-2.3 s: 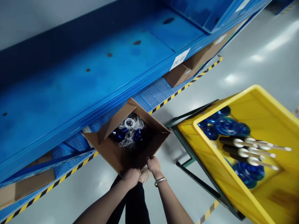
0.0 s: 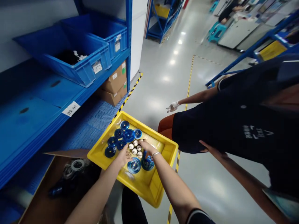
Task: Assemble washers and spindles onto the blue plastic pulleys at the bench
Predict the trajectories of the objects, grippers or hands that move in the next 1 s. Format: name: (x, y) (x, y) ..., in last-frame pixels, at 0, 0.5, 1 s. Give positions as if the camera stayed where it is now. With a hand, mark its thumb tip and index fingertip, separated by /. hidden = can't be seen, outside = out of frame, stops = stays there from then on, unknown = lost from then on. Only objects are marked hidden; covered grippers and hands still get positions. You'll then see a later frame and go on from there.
bunch of black and white spindles: (135, 148) (137, 156) (134, 153)
left hand: (128, 144)/(130, 148) (133, 154)/(136, 153) (125, 151)/(130, 142)
right hand: (138, 141)/(140, 141) (144, 165)/(145, 151) (143, 178)/(147, 153)

